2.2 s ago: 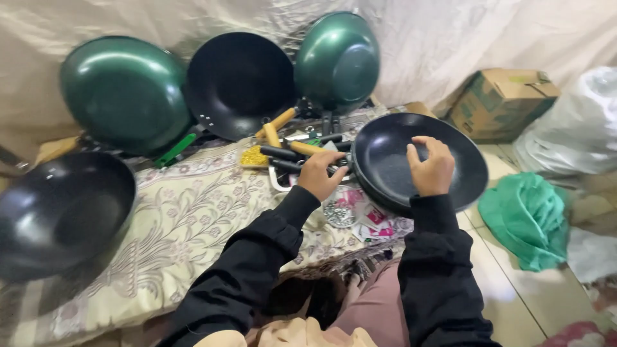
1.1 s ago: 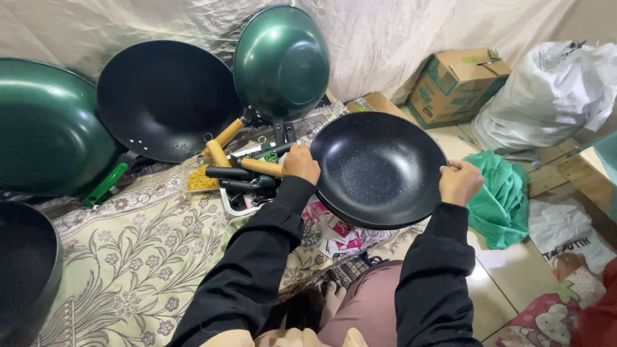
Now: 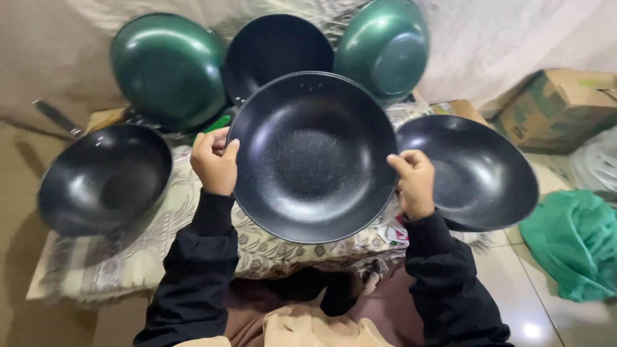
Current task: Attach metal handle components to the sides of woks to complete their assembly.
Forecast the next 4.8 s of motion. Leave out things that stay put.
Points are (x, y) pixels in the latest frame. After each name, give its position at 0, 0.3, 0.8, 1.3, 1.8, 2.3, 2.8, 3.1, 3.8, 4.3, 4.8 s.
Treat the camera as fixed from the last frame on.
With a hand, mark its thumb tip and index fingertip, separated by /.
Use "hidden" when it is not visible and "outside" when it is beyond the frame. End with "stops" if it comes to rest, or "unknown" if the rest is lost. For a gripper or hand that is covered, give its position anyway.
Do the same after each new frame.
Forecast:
black wok with green exterior, no handle: (311, 157) (268, 194) (246, 220) (246, 219) (238, 219) (234, 210) stops
shiny metal handle bracket: hidden hidden hidden hidden hidden hidden hidden hidden hidden (327, 170) (317, 179)
left hand: (238, 143)/(229, 132) (202, 181)/(192, 173) (192, 194)/(188, 185) (198, 181)/(195, 175) (227, 159)/(223, 158) (280, 163)/(267, 149) (287, 167)/(281, 157) (317, 177)/(314, 170) (325, 178)/(323, 178) (325, 176)/(321, 170) (320, 193)/(315, 182)
right hand: (390, 156)/(398, 158) (332, 188)/(343, 191) (305, 227)/(310, 228) (313, 200)/(305, 187) (304, 235)/(304, 225) (280, 260)/(282, 252) (293, 216)/(295, 212) (335, 184)/(336, 181) (337, 178)/(337, 181) (333, 174)/(335, 173) (323, 177)/(320, 175)

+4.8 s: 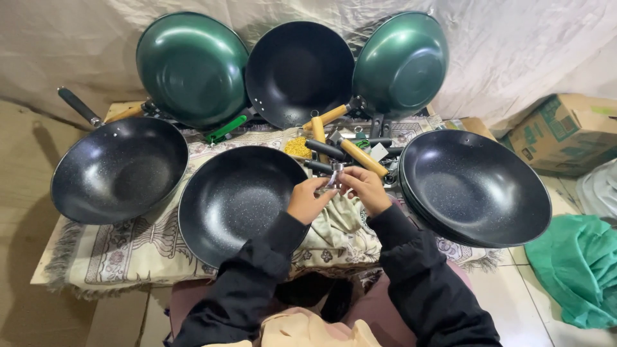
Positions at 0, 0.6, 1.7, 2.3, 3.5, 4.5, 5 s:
black wok with green exterior, no handle: (245, 207) (245, 207) (247, 207) (239, 198) (276, 224) (270, 218) (272, 214)
shiny metal handle bracket: (335, 177) (328, 191) (332, 182) (328, 170) (290, 180) (290, 206) (294, 212)
left hand: (337, 192)/(332, 180) (329, 204)/(328, 195) (309, 253)/(302, 226) (280, 220)/(280, 215) (269, 179)/(270, 191) (283, 218)/(269, 214) (283, 216)/(273, 221)
right hand: (340, 176)/(337, 174) (328, 193)/(322, 181) (332, 175)/(336, 179) (332, 168)/(332, 169) (289, 176)/(293, 168) (290, 198)/(289, 196) (293, 204)/(293, 204)

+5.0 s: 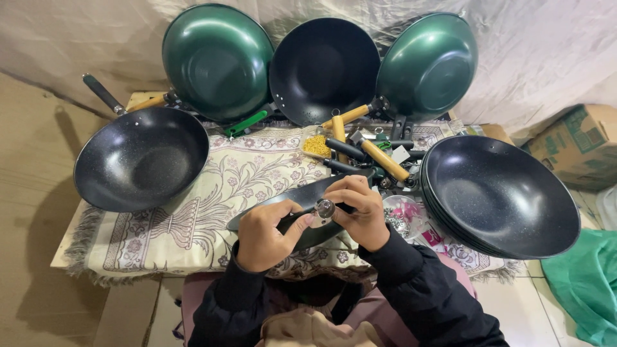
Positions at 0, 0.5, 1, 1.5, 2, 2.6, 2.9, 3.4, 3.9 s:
black wok with green exterior, no handle: (294, 212) (295, 210) (296, 209) (297, 208) (296, 207) (296, 208) (294, 205) (294, 199) (295, 199)
shiny metal handle bracket: (322, 212) (322, 212) (325, 217) (325, 221) (324, 222) (321, 223) (320, 221) (302, 206) (303, 208)
left hand: (310, 216)/(300, 220) (313, 221)/(301, 221) (313, 225)/(302, 224) (313, 229)/(305, 224) (311, 227)/(303, 226) (311, 227)/(304, 229) (311, 225)/(303, 227) (298, 214)/(292, 220) (298, 215)/(289, 222)
right hand: (322, 204)/(322, 203) (324, 211)/(324, 199) (330, 226)/(330, 203) (331, 228)/(330, 206) (330, 227)/(330, 208) (325, 233)/(327, 209) (327, 227)/(327, 199) (386, 197)/(386, 189) (393, 219)/(388, 215)

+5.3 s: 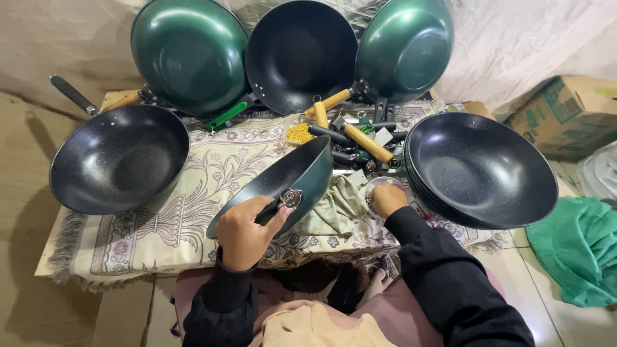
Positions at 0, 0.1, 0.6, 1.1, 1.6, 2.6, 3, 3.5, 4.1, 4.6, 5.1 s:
black wok with green exterior, no handle: (278, 188) (277, 188) (276, 188) (276, 189) (274, 190) (273, 192) (272, 192) (264, 199) stops
shiny metal handle bracket: (291, 199) (290, 199) (291, 199) (290, 201) (290, 203) (291, 204) (295, 212) (302, 217) stops
small silver screw: hidden hidden hidden hidden hidden hidden (367, 175) (294, 200) hidden hidden hidden
left hand: (283, 204)/(275, 214) (283, 204)/(275, 214) (281, 205)/(274, 214) (283, 206)/(274, 215) (282, 209)/(274, 216) (284, 209)/(276, 217) (286, 217)/(279, 220) (292, 221)/(284, 223) stops
right hand: (374, 201)/(372, 204) (374, 201)/(372, 203) (380, 194)/(377, 195) (372, 203)/(372, 200) (379, 198)/(375, 197) (381, 199)/(384, 196) (366, 182)/(368, 176) (293, 202)/(292, 197) (298, 207)/(295, 209) (295, 210)/(294, 213) (300, 209)/(295, 213)

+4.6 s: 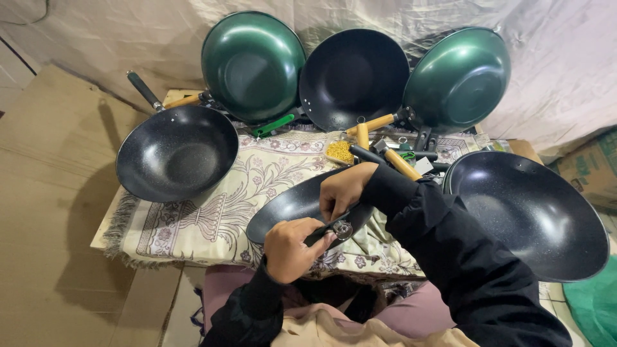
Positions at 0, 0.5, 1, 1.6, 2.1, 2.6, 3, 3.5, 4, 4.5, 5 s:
black wok with green exterior, no handle: (307, 206) (309, 206) (314, 206) (315, 208) (313, 196) (315, 195) (313, 196) stops
shiny metal handle bracket: (342, 229) (341, 230) (343, 228) (342, 242) (312, 219) (314, 221) (315, 224) (317, 224) (324, 230) stops
small silver nut: hidden hidden hidden hidden hidden hidden hidden hidden (348, 222) (335, 230) (335, 231)
left hand: (331, 230)/(323, 231) (332, 232)/(324, 233) (336, 234)/(326, 230) (336, 248)/(323, 245) (316, 226)/(308, 233) (318, 224)/(310, 233) (319, 227)/(313, 233) (317, 231)/(316, 230) (318, 235)/(321, 231) stops
right hand: (334, 224)/(332, 226) (344, 225)/(337, 227) (346, 221)/(335, 226) (346, 234)/(344, 227) (404, 211)/(406, 207) (415, 217)/(412, 218) (414, 221)/(412, 221) (411, 219)/(417, 217) (352, 228)/(351, 220) (336, 233)/(334, 232) (337, 230)/(335, 233)

